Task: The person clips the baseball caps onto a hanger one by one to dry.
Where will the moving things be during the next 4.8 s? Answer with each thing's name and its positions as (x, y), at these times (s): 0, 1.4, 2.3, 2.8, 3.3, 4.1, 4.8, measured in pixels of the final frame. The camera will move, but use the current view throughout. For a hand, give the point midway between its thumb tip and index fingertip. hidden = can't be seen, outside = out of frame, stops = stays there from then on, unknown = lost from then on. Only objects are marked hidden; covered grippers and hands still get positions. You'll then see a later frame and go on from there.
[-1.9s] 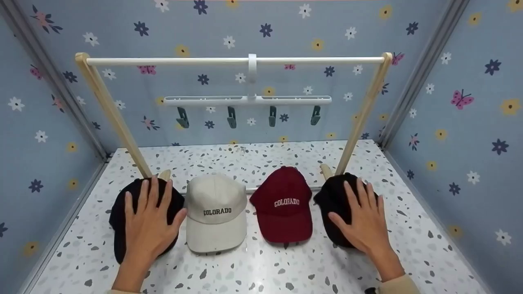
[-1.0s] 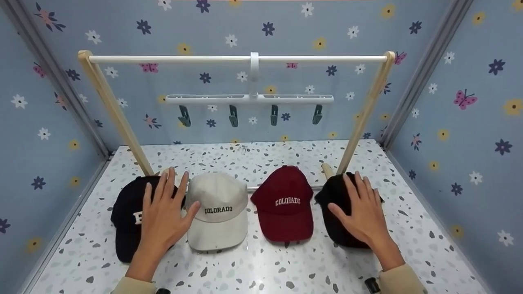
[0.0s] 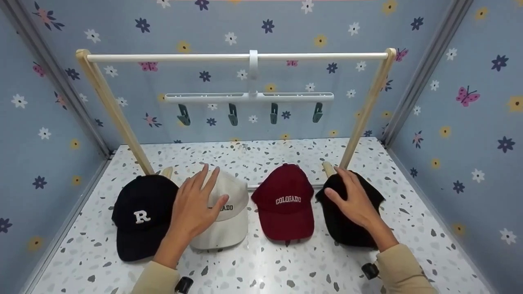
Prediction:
left hand: (217, 178) (241, 179) (250, 181) (250, 182) (250, 180) (259, 169) (264, 172)
right hand: (324, 173) (300, 159) (287, 161) (289, 165) (287, 164) stops

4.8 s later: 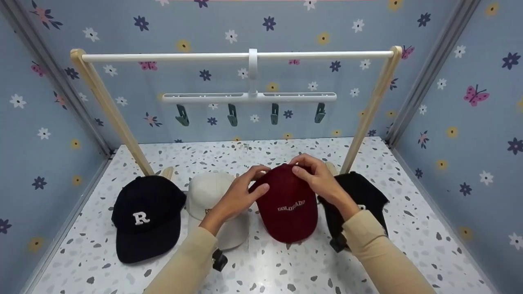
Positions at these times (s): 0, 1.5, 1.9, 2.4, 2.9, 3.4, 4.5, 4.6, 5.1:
maroon Colorado baseball cap: (288, 203) (288, 196) (295, 189) (301, 187) (307, 184) (313, 172) (320, 164) stops
left hand: (265, 173) (276, 165) (283, 159) (290, 155) (297, 151) (304, 140) (303, 132) (303, 132) (303, 127)
right hand: (285, 163) (296, 162) (303, 157) (311, 155) (317, 152) (323, 143) (327, 131) stops

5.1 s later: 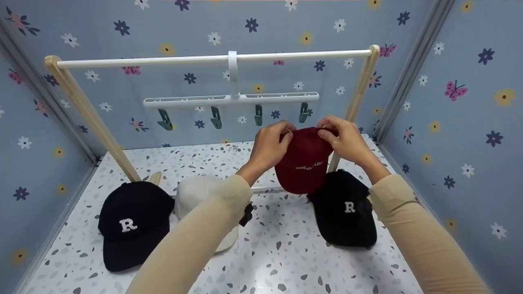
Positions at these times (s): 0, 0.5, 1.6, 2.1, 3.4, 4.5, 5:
white hanger with green clips: (235, 99) (235, 99) (235, 99) (235, 99) (229, 97) (225, 102) (225, 104)
left hand: (288, 128) (291, 116) (300, 102) (299, 104) (295, 108) (290, 109) (289, 109)

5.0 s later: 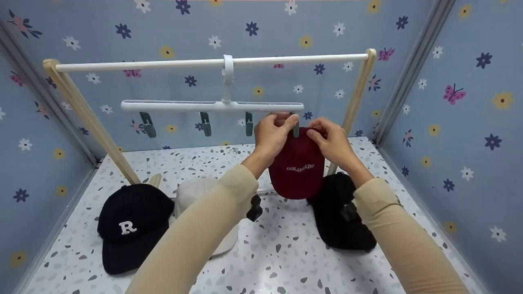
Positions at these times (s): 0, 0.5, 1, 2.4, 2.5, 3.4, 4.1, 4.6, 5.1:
maroon Colorado baseball cap: (297, 163) (291, 166) (289, 168) (283, 172) (282, 172) (273, 170) stops
left hand: (289, 112) (288, 118) (287, 122) (280, 128) (280, 128) (271, 132) (252, 142) (225, 148) (210, 153)
right hand: (301, 126) (298, 132) (297, 136) (292, 143) (292, 143) (294, 144) (295, 147) (292, 150) (283, 155)

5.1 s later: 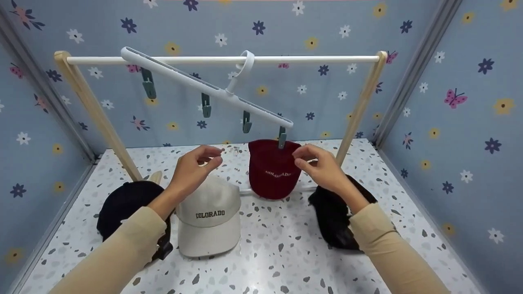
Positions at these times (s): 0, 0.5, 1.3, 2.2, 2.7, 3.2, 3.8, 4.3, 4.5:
left hand: (215, 152) (206, 156) (193, 167) (189, 172) (190, 170) (194, 172) stops
right hand: (289, 154) (282, 160) (268, 169) (263, 172) (258, 177) stops

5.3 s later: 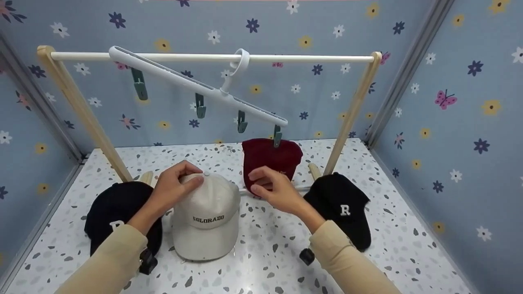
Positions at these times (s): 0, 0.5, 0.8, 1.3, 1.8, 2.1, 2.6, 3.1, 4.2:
off-white Colorado baseball cap: (206, 217) (212, 215) (218, 210) (223, 210) (229, 209) (234, 208) (238, 202) (238, 196) (233, 180)
left hand: (197, 172) (209, 172) (216, 171) (221, 172) (225, 170) (225, 170) (226, 164) (224, 156) (220, 137)
right hand: (245, 179) (244, 177) (243, 176) (241, 173) (242, 172) (243, 171) (243, 165) (242, 158) (240, 141)

